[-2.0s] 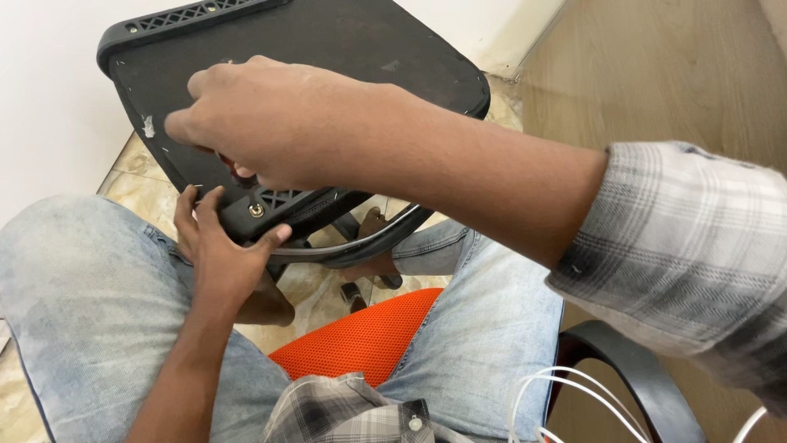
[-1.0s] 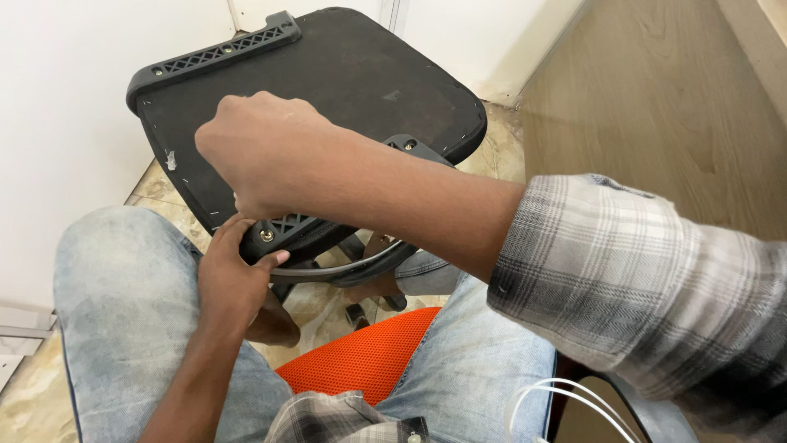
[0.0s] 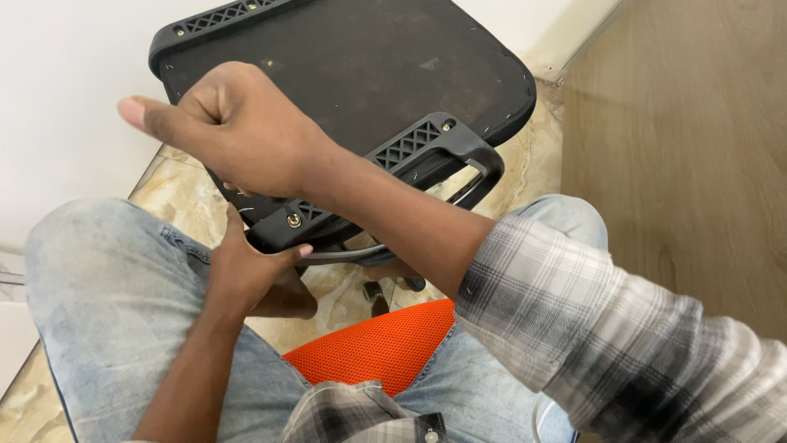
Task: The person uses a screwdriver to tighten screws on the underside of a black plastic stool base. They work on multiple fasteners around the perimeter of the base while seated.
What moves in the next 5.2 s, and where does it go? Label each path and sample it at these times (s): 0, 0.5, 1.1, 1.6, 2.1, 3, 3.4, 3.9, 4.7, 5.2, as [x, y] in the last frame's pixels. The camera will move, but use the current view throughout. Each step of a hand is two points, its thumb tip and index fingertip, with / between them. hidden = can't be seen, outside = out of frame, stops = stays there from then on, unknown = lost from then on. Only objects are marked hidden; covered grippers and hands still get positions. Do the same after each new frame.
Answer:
black chair seat with armrests: [344, 76] [343, 83] [350, 109] [353, 105] [373, 103] [324, 130] [358, 136] [369, 125] [380, 125] [398, 139]
red and black screwdriver: hidden hidden hidden [509, 120] [394, 178] [447, 169] [450, 202] [513, 196] [524, 186] [484, 218]
left hand: [306, 252]/[232, 208] [315, 251]/[250, 216] [326, 255]/[247, 212] [364, 261]/[285, 226] [387, 289]/[346, 237] [228, 195]/[208, 219] [329, 251]/[330, 287] [338, 235]/[338, 262] [359, 218]/[340, 251] [364, 228]/[323, 262]
right hand: [125, 113]/[229, 168] [221, 66]/[240, 157] [328, 171]/[378, 174] [556, 117]/[485, 134] [390, 187]/[395, 180] [461, 193]/[462, 169] [455, 220]/[465, 207] [487, 203]/[495, 229] [498, 191]/[514, 215] [480, 235]/[496, 214]

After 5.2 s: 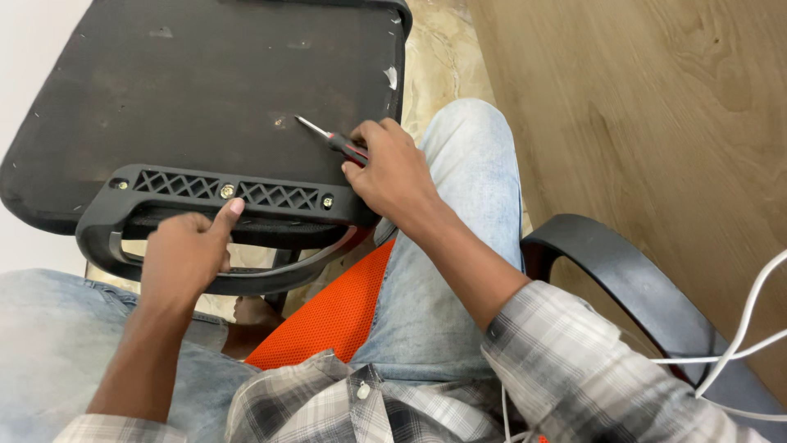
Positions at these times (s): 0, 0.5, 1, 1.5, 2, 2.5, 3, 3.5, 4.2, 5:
black chair seat with armrests: [221, 105] [214, 102] [222, 97] [215, 99] [208, 105] [211, 108] [209, 102] [217, 109] [192, 118] [213, 102]
red and black screwdriver: [347, 148] [352, 113] [297, 129] [278, 112] [302, 155] [310, 148] [296, 159] hidden hidden [298, 180]
left hand: [241, 204]/[224, 251] [322, 208]/[311, 190] [314, 210]/[312, 197] [317, 203]/[315, 188] [324, 209]/[315, 204] [329, 230]/[315, 205] [325, 217]/[306, 187] [306, 187]/[309, 190] [316, 195]/[323, 176] [318, 244]/[292, 193]
right hand: [349, 164]/[358, 139] [337, 120]/[343, 53] [296, 139]/[274, 76] [260, 127]/[248, 66] [274, 130]/[272, 92] [338, 104]/[278, 85] [287, 125]/[268, 92] [279, 162]/[271, 139] [265, 198]/[277, 177] [212, 77]/[281, 145]

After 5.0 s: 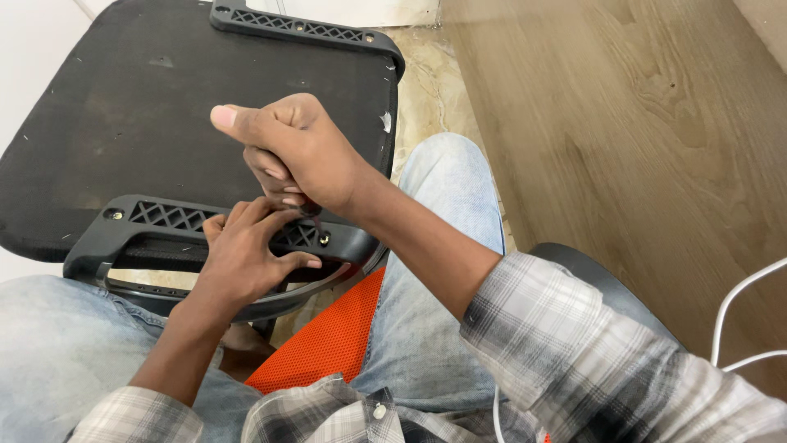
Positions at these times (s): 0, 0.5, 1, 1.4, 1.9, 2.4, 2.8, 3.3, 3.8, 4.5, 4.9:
black chair seat with armrests: [219, 129] [200, 134] [216, 129] [220, 136] [224, 134] [231, 143] [223, 133] [217, 136] [204, 136] [197, 137] [189, 126]
red and black screwdriver: [307, 209] [313, 197] [318, 184] [322, 185] [308, 197] [293, 209] [286, 175] [304, 154] [242, 153] [190, 173] [179, 184]
left hand: [316, 267]/[291, 217] [322, 231]/[324, 208] [335, 211]/[347, 220] [318, 273]/[303, 218] [321, 259]/[304, 214] [325, 239]/[323, 230] [308, 264]/[287, 220] [307, 259]/[284, 211] [220, 234]/[216, 218] [237, 234]/[219, 222] [208, 207]/[169, 181]
right hand: [232, 113]/[292, 176] [266, 96]/[287, 174] [241, 103]/[308, 193] [266, 111]/[321, 178] [313, 83]/[286, 161] [209, 174]/[291, 223] [259, 105]/[283, 190] [307, 83]/[295, 158] [226, 26]/[233, 109] [149, 75]/[160, 143] [58, 97]/[48, 117]

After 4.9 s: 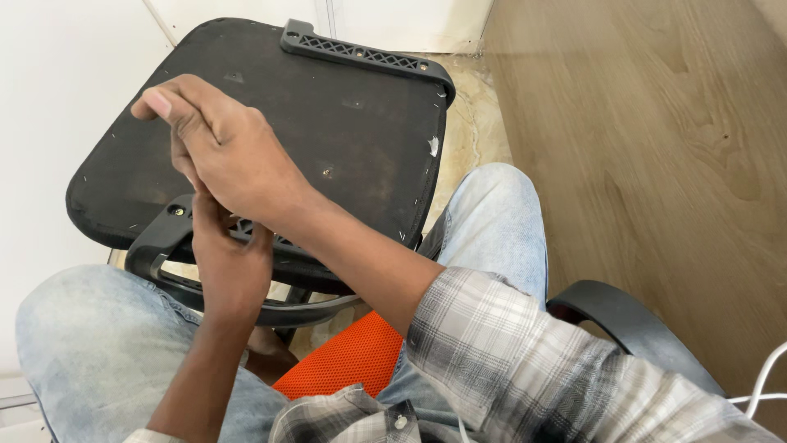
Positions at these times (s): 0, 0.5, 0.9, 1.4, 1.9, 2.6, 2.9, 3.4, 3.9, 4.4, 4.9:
black chair seat with armrests: [268, 145] [268, 145] [268, 145] [268, 145] [268, 145] [268, 145] [268, 145] [270, 147] [289, 140] [270, 151] [284, 162]
red and black screwdriver: [249, 187] [235, 199] hidden hidden hidden hidden hidden [307, 126] [407, 156] [412, 150] [332, 184]
left hand: [267, 210]/[234, 183] [268, 175]/[254, 161] [265, 183]/[250, 167] [264, 171]/[246, 164] [299, 205]/[279, 181] [261, 187]/[255, 176] [263, 167]/[251, 155] [293, 266]/[285, 218] [329, 254]/[312, 211] [374, 214]/[336, 185] [286, 250]/[261, 226]
right hand: [160, 102]/[144, 119] [110, 112]/[131, 179] [104, 92]/[120, 159] [98, 78]/[139, 174] [276, 45]/[250, 128] [106, 152]/[167, 211] [115, 76]/[149, 165] [321, 4]/[312, 41] [436, 105]/[438, 95] [441, 99]/[442, 92] [334, 128]/[333, 107]

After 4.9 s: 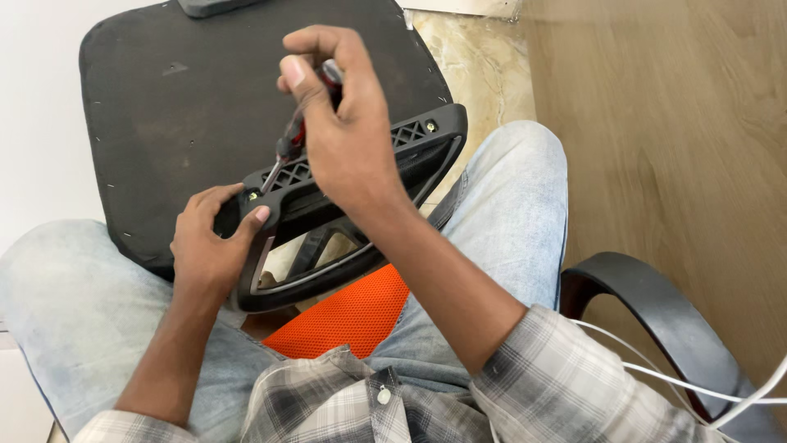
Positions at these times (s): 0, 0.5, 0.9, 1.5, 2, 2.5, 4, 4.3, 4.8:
red and black screwdriver: [294, 135] [234, 100] [171, 121] hidden hidden hidden hidden hidden hidden
left hand: [265, 211]/[240, 187] [254, 200]/[243, 195] [239, 197]/[227, 192] [229, 199]/[212, 187] [229, 154]/[209, 139] [222, 135]/[215, 128] [225, 145]/[219, 136] [227, 139]/[213, 134] [239, 161]/[235, 146]
right hand: [292, 72]/[292, 50] [190, 99]/[194, 95] [146, 132]/[126, 100] [166, 179]/[66, 108] [3, 137]/[112, 163] [3, 68]/[95, 158] outside/[86, 158] outside/[62, 146] [53, 104]/[107, 159]

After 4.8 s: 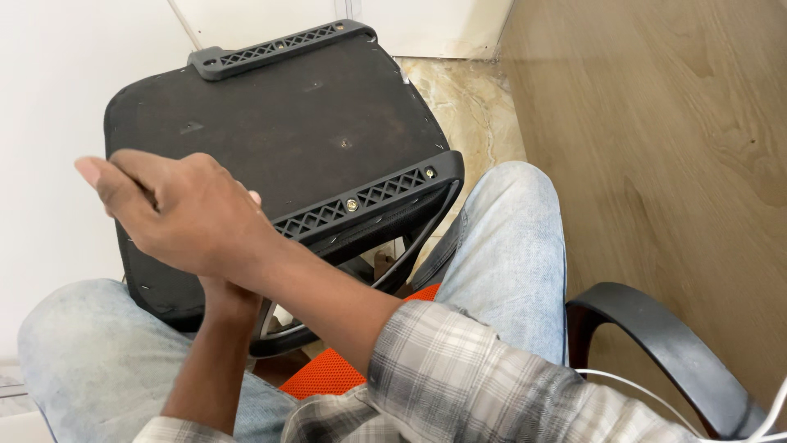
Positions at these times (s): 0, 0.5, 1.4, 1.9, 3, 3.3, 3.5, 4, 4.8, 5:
black chair seat with armrests: [274, 166] [274, 166] [274, 166] [277, 167] [301, 163] [318, 167] [319, 172] [317, 192] [285, 187] [289, 192]
red and black screwdriver: hidden hidden [169, 165] [394, 187] [366, 274] [357, 303] [393, 226] [486, 181] [474, 208] [475, 222]
left hand: [255, 214]/[252, 200] [262, 210]/[254, 198] [264, 244]/[251, 215] [316, 267]/[270, 229] [192, 223]/[192, 203] [263, 224]/[209, 209] [279, 242]/[219, 219] [234, 244]/[158, 224] [154, 232]/[134, 239] [166, 230]/[129, 233]
right hand: [90, 176]/[133, 219] [135, 139]/[154, 209] [109, 164]/[106, 148] [440, 175]/[429, 177] [303, 261]/[314, 240] [275, 267]/[275, 247] [329, 174]/[331, 164] [435, 142]/[466, 157] [414, 169]/[431, 179] [406, 183]/[425, 200]

